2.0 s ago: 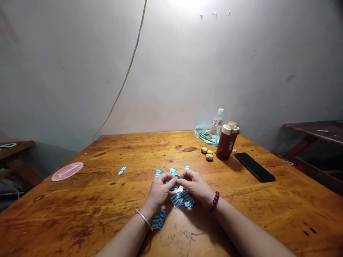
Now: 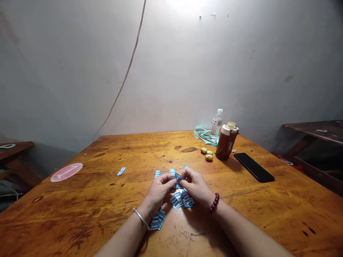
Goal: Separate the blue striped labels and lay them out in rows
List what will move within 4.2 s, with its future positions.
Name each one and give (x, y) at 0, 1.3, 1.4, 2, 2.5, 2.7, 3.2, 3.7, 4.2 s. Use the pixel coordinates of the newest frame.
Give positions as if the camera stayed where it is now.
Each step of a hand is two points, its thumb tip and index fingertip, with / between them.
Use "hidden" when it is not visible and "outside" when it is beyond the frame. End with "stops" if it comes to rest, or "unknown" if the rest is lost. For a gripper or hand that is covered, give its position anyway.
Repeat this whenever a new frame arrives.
left hand: (177, 180)/(178, 180) (180, 188)/(180, 187) (181, 188)/(181, 187) (174, 177)/(178, 180) (177, 181)/(180, 182) (178, 183)/(181, 181) (178, 180)/(181, 179) (178, 185)/(181, 183) (178, 184)/(181, 184)
right hand: (181, 181)/(182, 181) (180, 183)/(182, 183) (180, 181)/(183, 182) (182, 180)/(183, 181) (179, 182)/(180, 185) (180, 181)/(182, 182) (179, 179)/(173, 174) (179, 191)/(171, 179) (179, 184)/(176, 180)

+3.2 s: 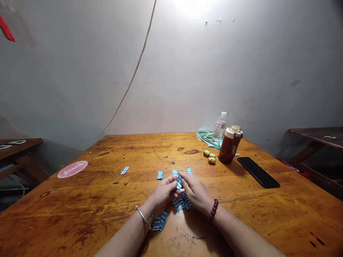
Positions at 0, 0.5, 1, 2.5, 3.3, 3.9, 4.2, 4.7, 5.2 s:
small stack of blue striped labels: (179, 183) (179, 187) (179, 184) (183, 177) (197, 173) (179, 181) (165, 181) (157, 187) (157, 189)
left hand: (181, 182)/(183, 180) (181, 186)/(184, 184) (181, 186)/(183, 185) (177, 178)/(178, 179) (192, 208)/(199, 207) (160, 169)/(163, 172) (167, 202)/(168, 208) (154, 197)/(158, 198) (151, 195)/(153, 197)
right hand: (182, 181)/(176, 175) (182, 192)/(174, 180) (182, 185)/(179, 181) (188, 173)/(189, 176) (199, 171)/(201, 172) (183, 177)/(185, 178) (169, 179)/(169, 179) (163, 185)/(160, 186) (167, 181)/(165, 177)

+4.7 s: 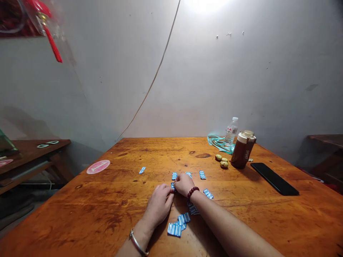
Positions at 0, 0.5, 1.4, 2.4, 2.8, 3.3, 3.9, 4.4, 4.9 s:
small stack of blue striped labels: (173, 186) (173, 188) (173, 188) (173, 188) (173, 188) (173, 188) (174, 188) (173, 186) (176, 173)
left hand: (173, 194)/(176, 195) (169, 192)/(171, 194) (173, 176)/(171, 170) (174, 179)/(174, 174) (173, 178)/(172, 174) (169, 184)/(168, 186) (172, 188)/(171, 185) (173, 190)/(172, 187) (178, 178)/(175, 176)
right hand: (178, 184)/(176, 186) (182, 181)/(180, 177) (180, 180)/(178, 177) (180, 179)/(180, 180) (180, 178)/(179, 176) (181, 186)/(179, 187) (180, 185)/(178, 185) (180, 186)/(178, 185) (176, 176)/(176, 177)

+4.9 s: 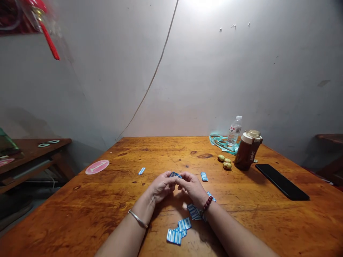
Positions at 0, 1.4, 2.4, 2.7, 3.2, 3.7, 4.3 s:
left hand: (179, 181)/(175, 179) (176, 191)/(172, 194) (176, 184)/(176, 180) (175, 182)/(175, 176) (181, 178)/(181, 177) (182, 181)/(181, 184) (181, 181)/(180, 180)
right hand: (176, 179)/(176, 180) (181, 189)/(180, 192) (178, 181)/(180, 182) (179, 179)/(179, 178) (182, 176)/(184, 176) (183, 178)/(181, 175) (184, 181)/(184, 179)

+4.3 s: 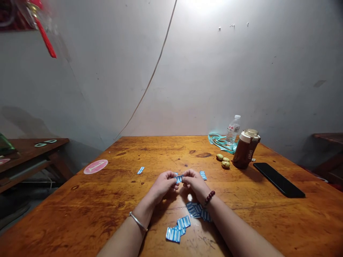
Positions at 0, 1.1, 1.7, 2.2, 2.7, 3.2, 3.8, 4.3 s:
small stack of blue striped labels: (178, 178) (172, 188) stops
left hand: (180, 180)/(179, 178) (164, 169)/(163, 167) (166, 172)/(167, 171) (167, 175)/(169, 176) (171, 179)/(174, 180) (171, 179)/(173, 180) (171, 184)/(174, 186) (172, 184)/(174, 188)
right hand: (183, 180)/(183, 177) (177, 185)/(176, 187) (175, 183)/(172, 184) (186, 176)/(183, 178) (180, 179)/(179, 181) (180, 178)/(177, 178) (205, 177)/(202, 177) (206, 177)/(202, 178)

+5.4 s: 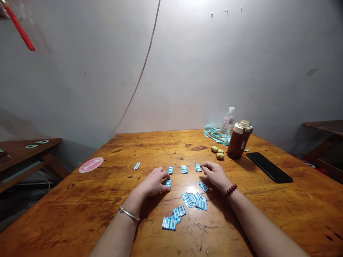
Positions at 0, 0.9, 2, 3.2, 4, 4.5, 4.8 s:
blue striped label strip: hidden hidden hidden hidden (180, 175) (183, 177) (186, 179)
left hand: (169, 189)/(170, 180) (185, 179)/(186, 181) (194, 197)/(196, 192) (194, 192)/(193, 193) (182, 173)/(181, 172) (183, 173)/(182, 176) (188, 178)/(188, 180)
right hand: (204, 167)/(201, 170) (207, 182)/(204, 183) (199, 191)/(198, 189) (202, 189)/(200, 184) (187, 198)/(182, 194) (192, 180)/(191, 182) (190, 178)/(189, 180)

